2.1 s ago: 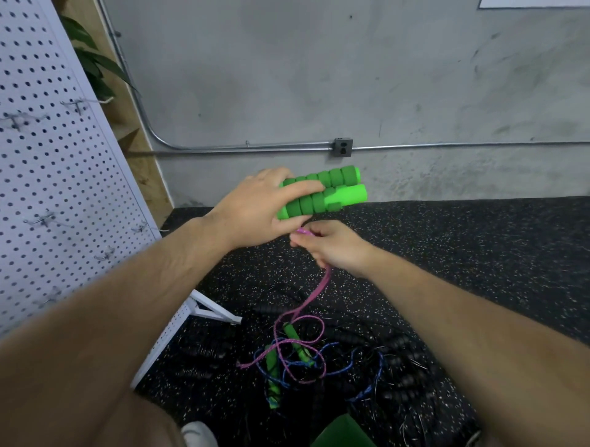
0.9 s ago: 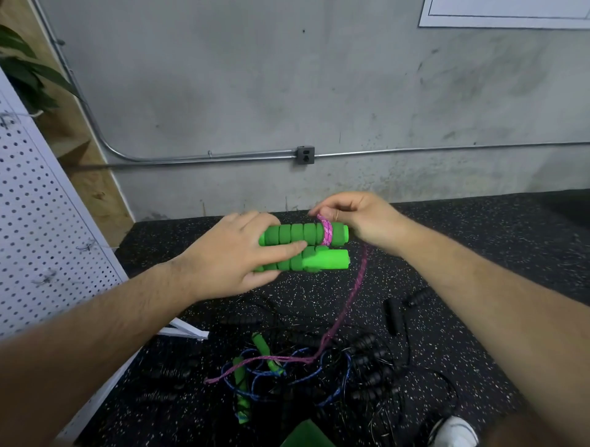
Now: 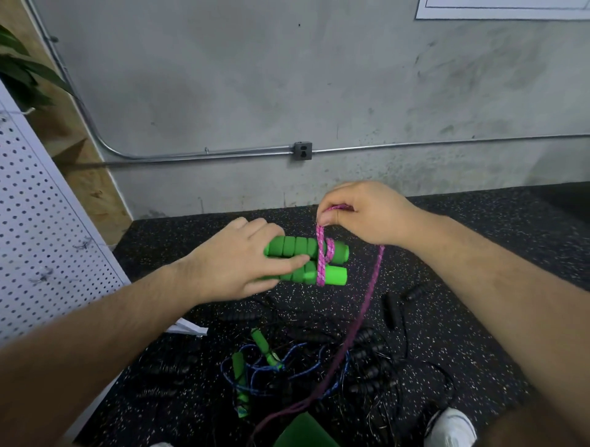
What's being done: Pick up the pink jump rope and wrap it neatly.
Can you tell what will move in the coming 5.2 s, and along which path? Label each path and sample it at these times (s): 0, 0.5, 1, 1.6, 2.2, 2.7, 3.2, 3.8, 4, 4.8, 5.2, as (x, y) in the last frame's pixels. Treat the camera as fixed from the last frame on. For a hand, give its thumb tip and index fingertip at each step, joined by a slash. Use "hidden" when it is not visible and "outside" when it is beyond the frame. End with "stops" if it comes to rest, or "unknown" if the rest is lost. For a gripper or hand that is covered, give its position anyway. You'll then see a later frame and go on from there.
pink jump rope with green handles: (309, 261) (279, 216) (317, 267) (284, 229) (310, 250) (290, 255) (302, 220) (311, 273) (321, 248) (258, 189) (265, 192)
left hand: (274, 276)/(299, 251) (256, 240)/(274, 211) (283, 281)/(304, 255) (254, 256)/(268, 225) (284, 269)/(286, 221) (265, 275)/(275, 228) (278, 249)/(268, 207) (278, 289)/(290, 247) (291, 269)/(290, 221) (262, 184)/(250, 144) (266, 201)/(258, 154)
right hand: (320, 219)/(317, 221) (291, 257)/(293, 276) (321, 228)/(320, 228) (289, 253)/(294, 273) (308, 254)/(306, 268) (293, 246)/(301, 257) (290, 253)/(286, 272) (304, 222)/(308, 229) (307, 250)/(308, 247) (282, 191)/(279, 176) (290, 213)/(284, 209)

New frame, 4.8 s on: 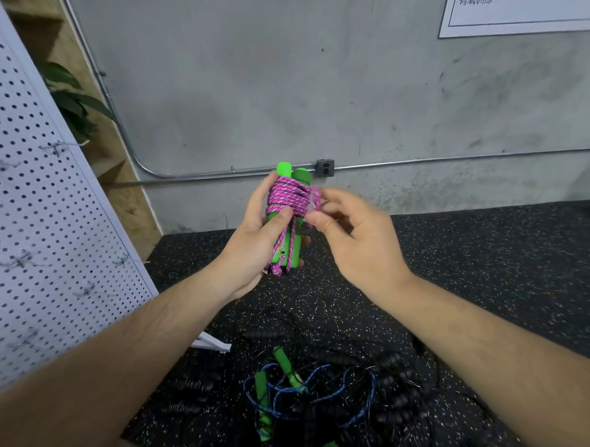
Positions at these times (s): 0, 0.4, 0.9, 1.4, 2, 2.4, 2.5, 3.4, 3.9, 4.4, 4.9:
pink jump rope with green handles: (288, 214) (295, 216) (307, 221) (309, 222) (312, 223) (308, 225) (307, 231) (320, 294) (286, 265) (241, 266) (173, 321)
left hand: (291, 209)/(280, 171) (295, 225)/(287, 180) (302, 245)/(298, 187) (307, 253)/(302, 187) (300, 239)/(304, 184) (295, 244)/(306, 189) (298, 248)/(312, 193) (316, 295)/(325, 286) (288, 249)/(303, 227) (241, 277)/(234, 230) (163, 346)/(173, 314)
right hand: (311, 216)/(309, 202) (319, 237)/(312, 233) (319, 239)/(316, 240) (317, 240)/(310, 236) (316, 239)/(312, 233) (315, 232)/(305, 222) (312, 233)/(295, 217) (314, 243)/(314, 240) (303, 272)/(282, 232) (258, 278)/(239, 237) (195, 338)/(185, 300)

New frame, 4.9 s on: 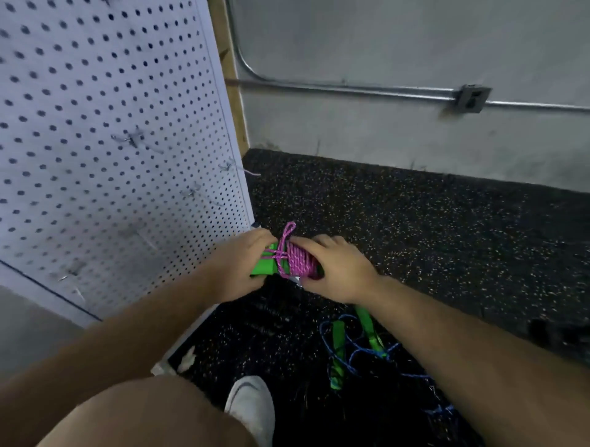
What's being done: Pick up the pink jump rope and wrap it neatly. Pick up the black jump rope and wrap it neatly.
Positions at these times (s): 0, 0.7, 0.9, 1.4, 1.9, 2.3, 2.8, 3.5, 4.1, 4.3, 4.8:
pink jump rope with green handles: (289, 259) (259, 226) (284, 227) outside stops
black jump rope with black foam handles: hidden hidden hidden (383, 413) (395, 394) (450, 349) outside outside outside outside outside
left hand: (264, 276)/(277, 243) (266, 288)/(265, 266) (276, 285)/(274, 265) (354, 339)/(352, 320) (392, 364)/(393, 376) (449, 300)/(441, 319) outside outside outside outside outside
right hand: (300, 279)/(294, 233) (275, 292)/(283, 271) (286, 287)/(290, 269) (357, 339)/(356, 318) (394, 368)/(424, 384) (480, 292)/(473, 304) outside outside/(581, 302) outside outside outside

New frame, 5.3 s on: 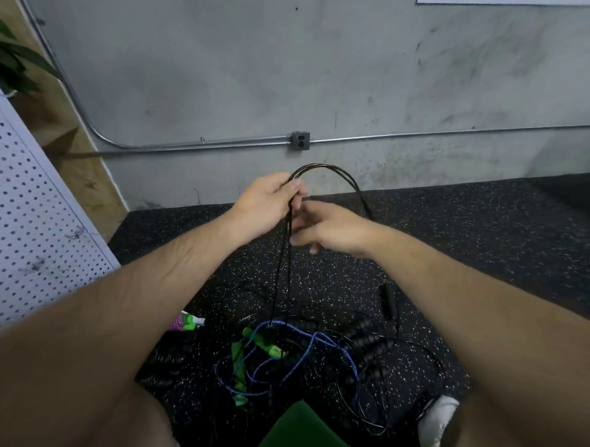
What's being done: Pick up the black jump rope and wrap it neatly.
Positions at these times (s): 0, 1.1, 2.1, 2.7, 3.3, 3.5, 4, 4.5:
black jump rope with black foam handles: (289, 212) (299, 240) (288, 258) (311, 262) (303, 260) (313, 267) (295, 266) (300, 264)
left hand: (294, 182)/(304, 195) (296, 164)/(307, 173) (281, 179)/(281, 175) (289, 159)/(300, 169) (306, 215)/(308, 221) (300, 195)/(306, 198) (293, 174)/(294, 175) (305, 220)/(305, 227)
right hand: (290, 236)/(287, 217) (301, 207)/(302, 216) (290, 194)/(294, 204) (292, 216)/(294, 216) (306, 179)/(307, 186) (305, 198)/(305, 202) (291, 204)/(295, 210) (290, 185)/(295, 186)

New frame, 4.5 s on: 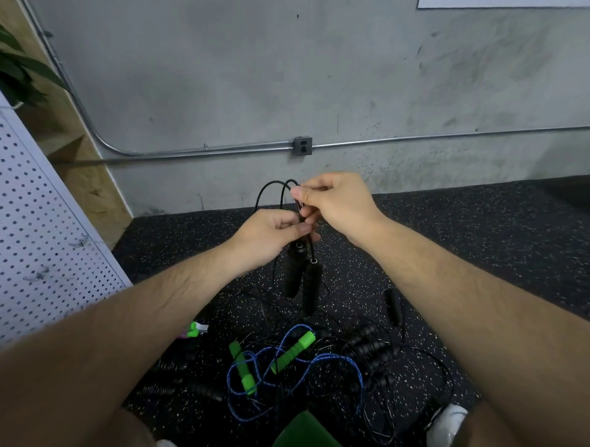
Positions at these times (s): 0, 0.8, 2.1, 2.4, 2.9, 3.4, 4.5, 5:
black jump rope with black foam handles: (303, 272) (298, 235) (287, 217) (282, 208) (252, 194) (237, 182) (283, 227) (290, 227)
left hand: (307, 227)/(308, 234) (283, 192)/(288, 198) (292, 234)/(289, 183) (284, 228)/(300, 194) (256, 211)/(267, 175) (240, 195)/(241, 155) (279, 245)/(291, 197) (287, 243)/(288, 204)
right hand: (292, 192)/(298, 193) (282, 261)/(317, 219) (294, 229)/(300, 190) (282, 227)/(315, 170) (203, 255)/(221, 228) (193, 247)/(193, 262) (309, 226)/(317, 226) (328, 198)/(320, 197)

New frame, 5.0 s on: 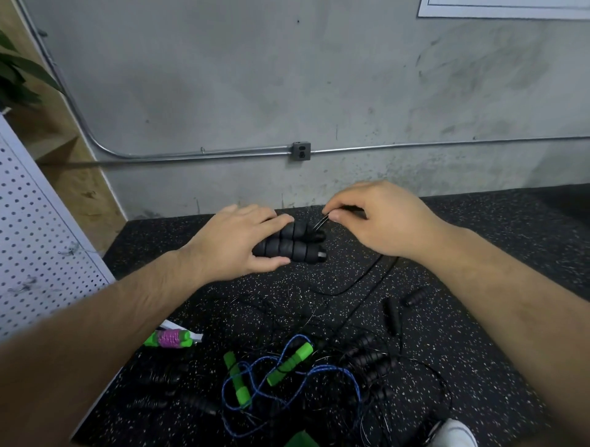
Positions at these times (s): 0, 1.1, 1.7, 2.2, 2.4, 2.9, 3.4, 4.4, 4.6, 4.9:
black jump rope with black foam handles: (289, 242) (278, 230) (313, 233) (284, 223) (296, 236) (319, 227) (290, 212) (321, 215) (294, 207) (270, 207)
left hand: (286, 258)/(288, 217) (270, 248)/(270, 208) (307, 253)/(302, 203) (276, 242)/(273, 200) (286, 256)/(288, 212) (317, 254)/(310, 201) (284, 234)/(280, 190) (315, 242)/(307, 190) (287, 232)/(279, 186) (264, 230)/(262, 186)
right hand: (330, 213)/(321, 212) (309, 229)/(314, 239) (322, 244)/(315, 254) (299, 269)/(323, 287) (318, 231)/(327, 244) (323, 233)/(319, 242) (291, 257)/(307, 278) (325, 232)/(324, 252) (295, 248)/(300, 268) (289, 268)/(297, 289)

